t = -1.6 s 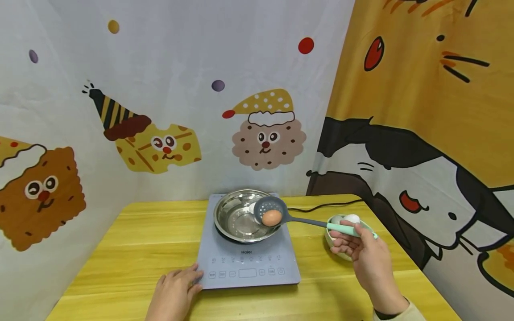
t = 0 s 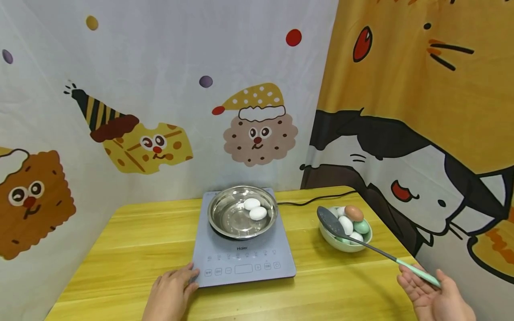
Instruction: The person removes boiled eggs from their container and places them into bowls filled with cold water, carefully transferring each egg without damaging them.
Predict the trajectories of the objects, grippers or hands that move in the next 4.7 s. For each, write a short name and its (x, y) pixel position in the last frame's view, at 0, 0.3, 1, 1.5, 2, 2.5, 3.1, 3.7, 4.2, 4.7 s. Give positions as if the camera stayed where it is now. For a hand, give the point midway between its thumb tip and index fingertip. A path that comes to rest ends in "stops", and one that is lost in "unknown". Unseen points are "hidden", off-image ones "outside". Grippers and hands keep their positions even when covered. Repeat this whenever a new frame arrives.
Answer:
gray slotted spoon with mint handle: hidden (363, 235) (286, 210) (279, 225) (278, 224) (281, 222) (317, 220) (368, 249) (367, 243) (366, 238)
white egg: (258, 213) (258, 213) (258, 213) (244, 230) (236, 229) (236, 222) (268, 214) (319, 227) (355, 240) (355, 240)

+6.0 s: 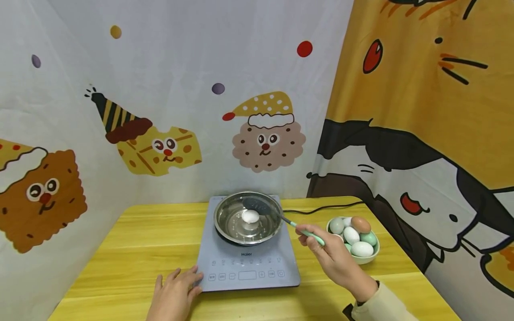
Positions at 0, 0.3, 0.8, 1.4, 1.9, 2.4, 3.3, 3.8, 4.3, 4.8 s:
gray slotted spoon with mint handle: (283, 218) (278, 226) (277, 234) (281, 234) (274, 238) (273, 239) (312, 235) (352, 252) (369, 260) (365, 249)
white egg: (251, 216) (241, 226) (237, 234) (235, 232) (237, 234) (234, 231) (260, 223) (297, 231) (348, 235) (350, 234)
right hand: (303, 235) (302, 241) (298, 245) (300, 241) (297, 250) (300, 253) (346, 236) (397, 258) (423, 277) (406, 260)

